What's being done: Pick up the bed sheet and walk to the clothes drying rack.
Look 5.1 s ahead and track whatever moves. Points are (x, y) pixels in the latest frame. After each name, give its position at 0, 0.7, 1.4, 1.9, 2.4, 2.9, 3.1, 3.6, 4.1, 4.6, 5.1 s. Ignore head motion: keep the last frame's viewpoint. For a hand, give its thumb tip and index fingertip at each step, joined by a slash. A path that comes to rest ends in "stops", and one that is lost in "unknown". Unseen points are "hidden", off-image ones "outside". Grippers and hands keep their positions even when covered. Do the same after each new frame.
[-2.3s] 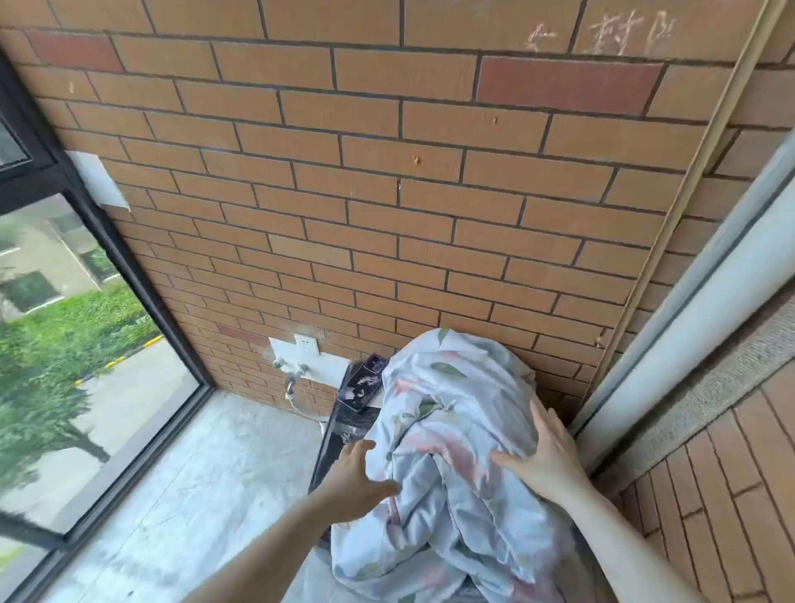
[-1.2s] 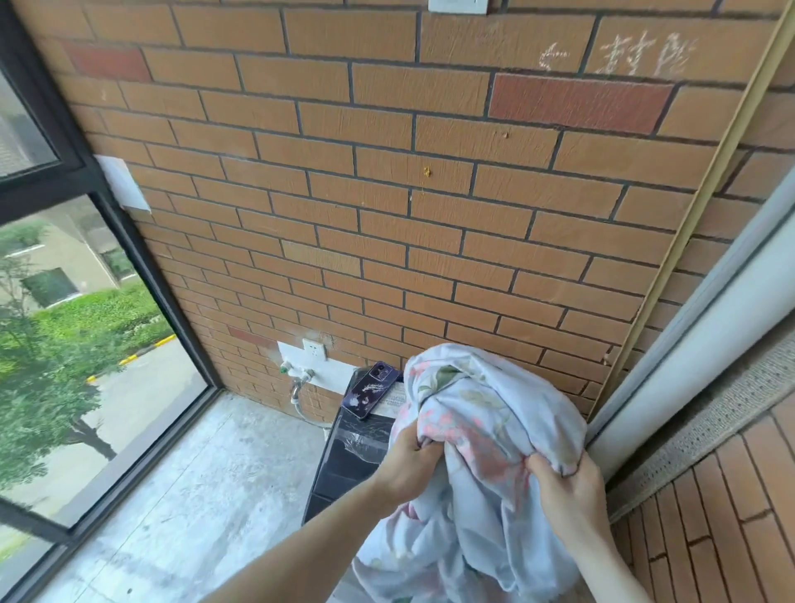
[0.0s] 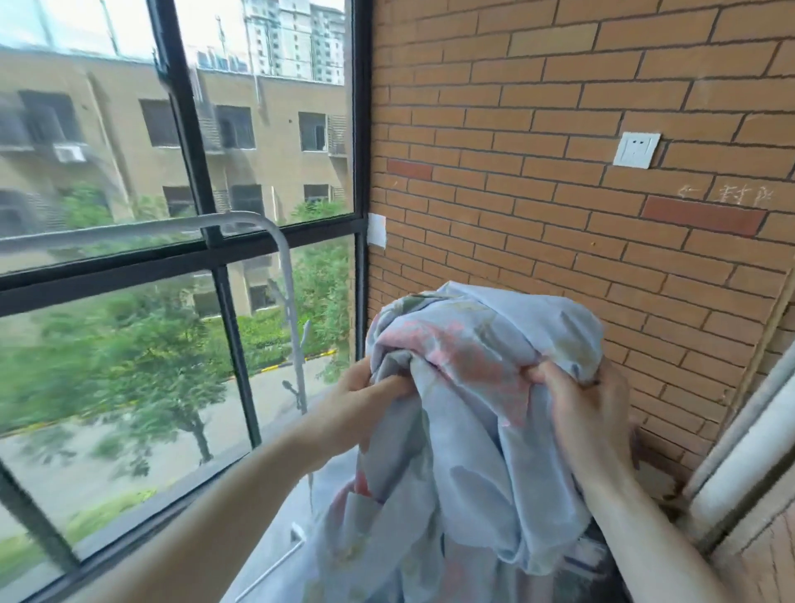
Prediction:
pale blue floral bed sheet: (466, 441) outside hidden hidden hidden hidden hidden hidden hidden hidden hidden
left hand: (413, 388)/(420, 381) outside unknown
right hand: (532, 372)/(532, 373) outside unknown

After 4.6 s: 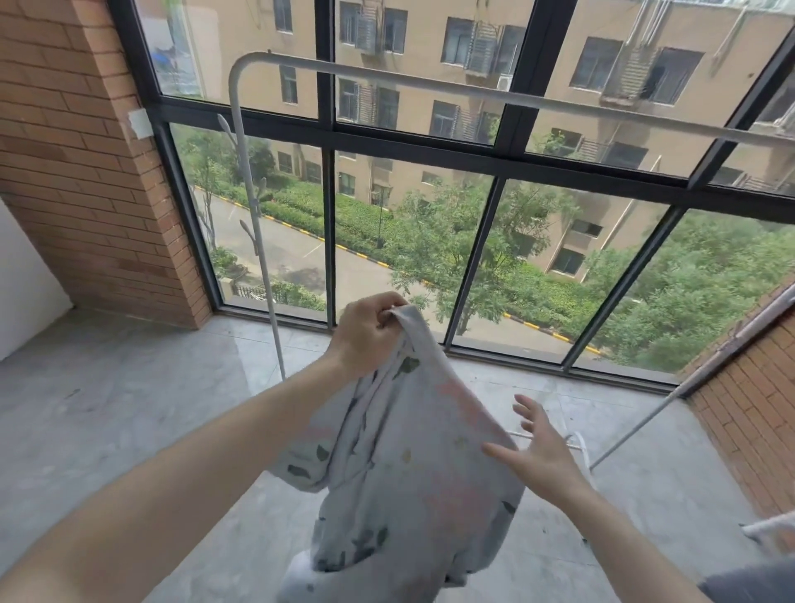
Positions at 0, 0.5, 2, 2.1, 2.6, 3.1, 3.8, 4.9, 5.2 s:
pale blue floral bed sheet: (404, 466) (385, 485) (377, 498) (370, 493) (389, 503) (375, 472) (378, 458) (416, 417) (418, 435)
left hand: (391, 322)/(412, 320) (337, 384)/(347, 383) (375, 329)/(391, 330) (380, 327)/(399, 329) (333, 446)/(322, 420) (334, 336)/(354, 335) (372, 374)/(364, 363) (359, 344)/(340, 336) (291, 390)/(293, 401)
right hand: (480, 446)/(511, 399) (458, 385)/(446, 393) (416, 423)/(420, 371) (399, 408)/(392, 390) (433, 392)/(419, 391) (468, 424)/(462, 436) (437, 362)/(425, 372) (570, 286)/(586, 327) (547, 297)/(566, 331)

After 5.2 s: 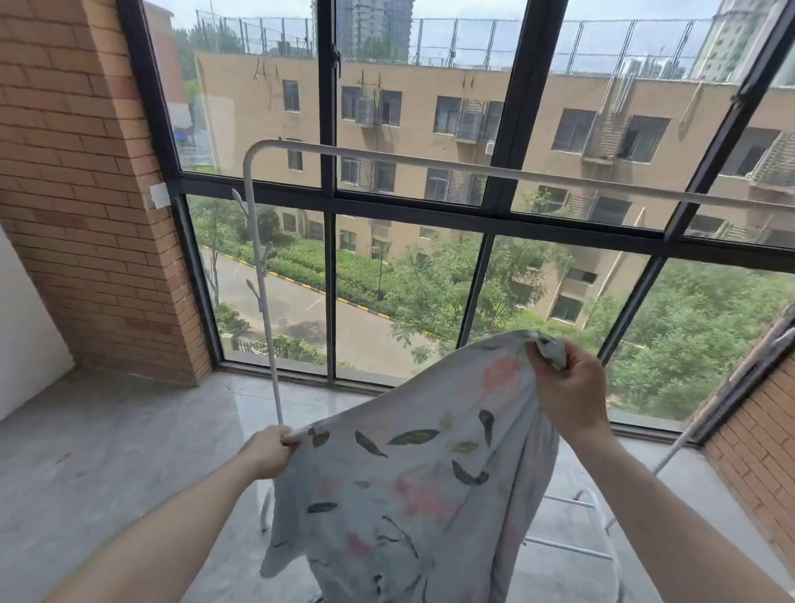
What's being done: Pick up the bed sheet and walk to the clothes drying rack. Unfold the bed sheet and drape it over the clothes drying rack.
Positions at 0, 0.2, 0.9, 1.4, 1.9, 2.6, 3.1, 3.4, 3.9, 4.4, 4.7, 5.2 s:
pale blue floral bed sheet: (416, 485) (408, 481) (420, 482) (384, 461) (399, 471) (419, 438) (425, 357) (410, 275) (390, 252) (348, 133) (333, 121) (338, 146)
left hand: (293, 442)/(294, 454) (325, 341)/(339, 350) (318, 454)/(309, 462) (409, 298)/(395, 302) (321, 427)/(300, 429) (277, 303)/(281, 309) (285, 185)/(297, 189) (268, 76)/(264, 96) (232, 114)/(242, 126) outside outside (226, 16)/(226, 20)
right hand: (529, 344)/(549, 376) (539, 393)/(542, 377) (507, 348)/(507, 367) (418, 357)/(429, 337) (476, 329)/(496, 361) (526, 347)/(532, 375) (541, 274)/(533, 297) (571, 120)/(554, 124) (501, 161)/(489, 178) outside outside (407, 39)/(404, 45)

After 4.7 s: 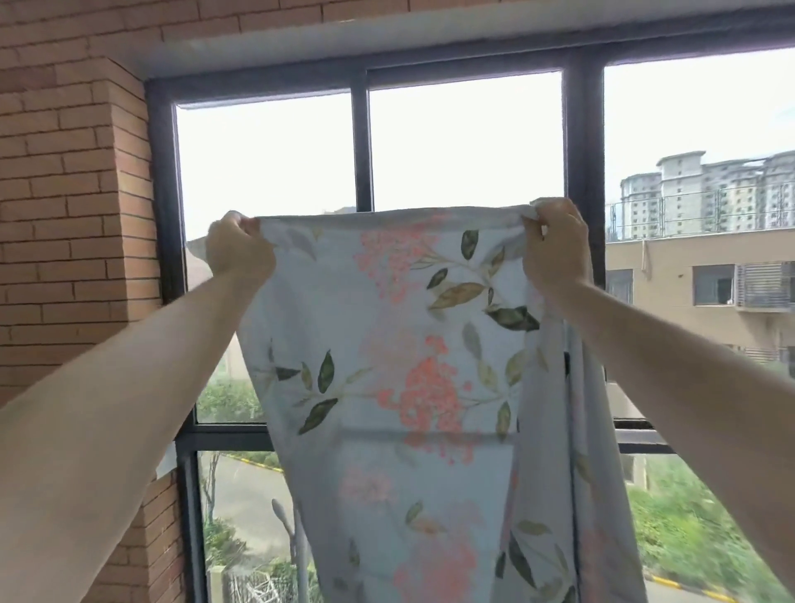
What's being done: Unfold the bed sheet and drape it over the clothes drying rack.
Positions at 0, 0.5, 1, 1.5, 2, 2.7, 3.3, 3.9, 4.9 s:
pale blue floral bed sheet: (435, 404) (427, 417) (430, 468) (442, 462) (380, 459) (346, 488) (414, 489) outside outside
left hand: (248, 233)/(251, 232) (282, 292)/(281, 294) (325, 384)/(320, 385) (309, 349)/(306, 363) (303, 256)/(300, 272) (267, 309)/(209, 308) (289, 286)/(229, 311) (554, 430)/(508, 349) (296, 314)/(166, 358)
right hand: (533, 217)/(521, 224) (498, 283)/(492, 287) (488, 370)/(487, 385) (490, 339)/(498, 364) (433, 371)/(441, 367) (433, 356)/(463, 377) (486, 304)/(495, 327) (516, 328)/(518, 346) (711, 422)/(730, 443)

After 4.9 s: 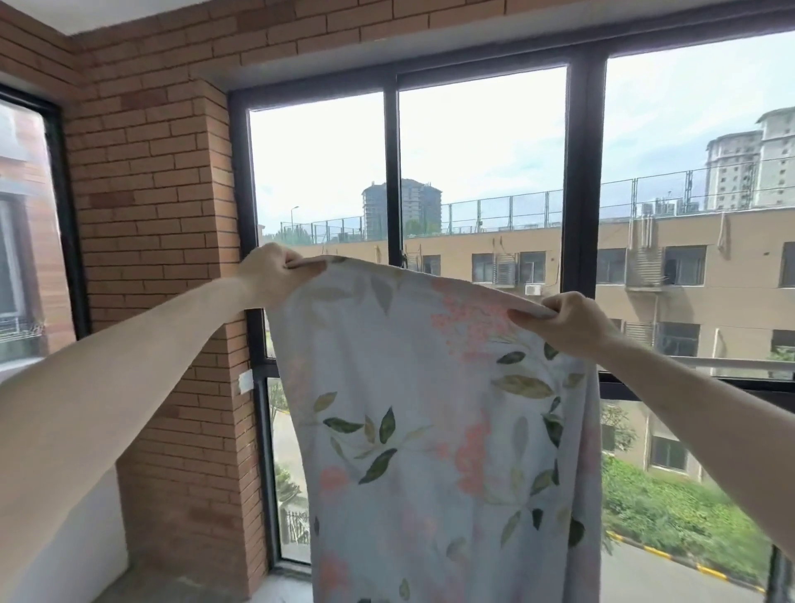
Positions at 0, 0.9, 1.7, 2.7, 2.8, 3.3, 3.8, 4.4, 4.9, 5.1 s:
pale blue floral bed sheet: (441, 435) (438, 442) (470, 444) (464, 450) (479, 455) (500, 443) (465, 458) (483, 397) (487, 445) (504, 454)
left hand: (329, 263)/(284, 275) (331, 266)/(347, 268) (432, 335)/(402, 327) (425, 264)/(395, 258) (471, 320)/(449, 280) (449, 316)/(453, 334) (430, 245)/(430, 259) (390, 216)/(361, 257) (486, 249)/(473, 271) (549, 318)/(499, 306)
right hand: (511, 317)/(529, 331) (495, 256)/(533, 259) (519, 241)/(574, 250) (527, 266)/(556, 285) (518, 257)/(543, 277) (517, 248)/(542, 269) (540, 419)/(538, 440) (608, 159)/(623, 200) (522, 236)/(552, 267) (512, 240)/(536, 263)

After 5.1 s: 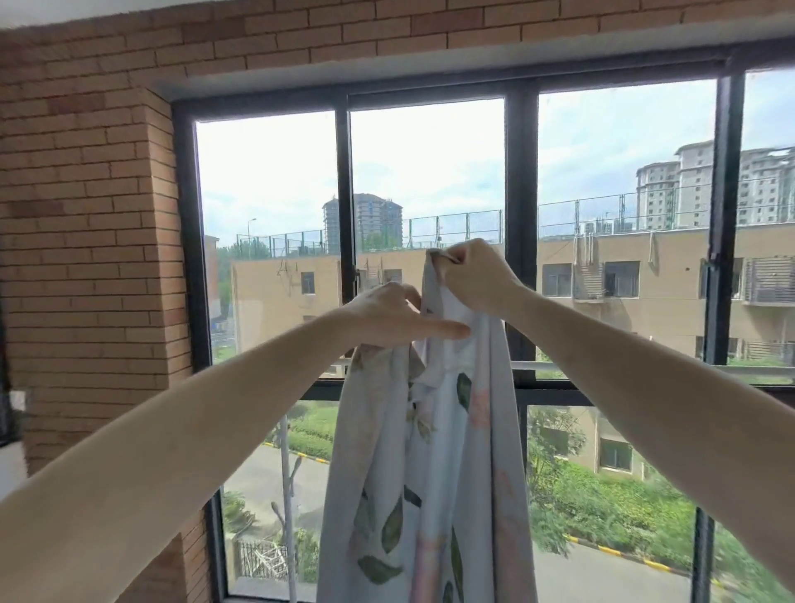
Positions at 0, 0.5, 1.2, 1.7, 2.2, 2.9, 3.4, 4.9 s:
pale blue floral bed sheet: (429, 460) (434, 462) (469, 475) (444, 478) (456, 482) (450, 481) (462, 420) (466, 474)
left hand: (465, 329)/(428, 319) (385, 295)/(392, 299) (321, 275)/(309, 302) (305, 297)/(311, 313) (461, 350)/(427, 347) (382, 278)/(393, 288) (377, 264)/(333, 298) (446, 290)/(431, 320)
right hand: (438, 257)/(458, 279) (455, 322)/(503, 346) (529, 278)/(576, 297) (522, 286)/(571, 304) (451, 267)/(498, 292) (516, 451)/(526, 485) (543, 205)/(578, 234) (479, 267)/(518, 287)

